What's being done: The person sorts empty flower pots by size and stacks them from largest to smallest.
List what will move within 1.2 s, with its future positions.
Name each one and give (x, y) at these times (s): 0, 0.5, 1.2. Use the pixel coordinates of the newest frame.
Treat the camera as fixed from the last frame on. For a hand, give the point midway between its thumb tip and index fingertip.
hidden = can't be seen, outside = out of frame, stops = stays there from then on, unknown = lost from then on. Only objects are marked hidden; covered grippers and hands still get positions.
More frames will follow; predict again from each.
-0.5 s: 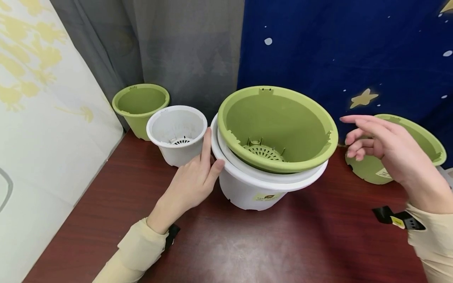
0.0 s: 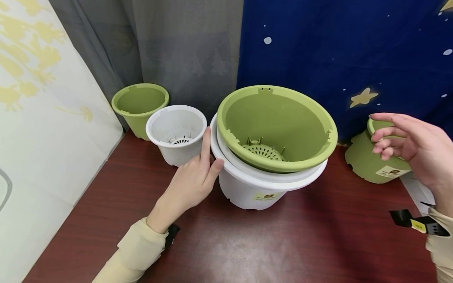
right hand: (381, 117) (409, 117) unknown

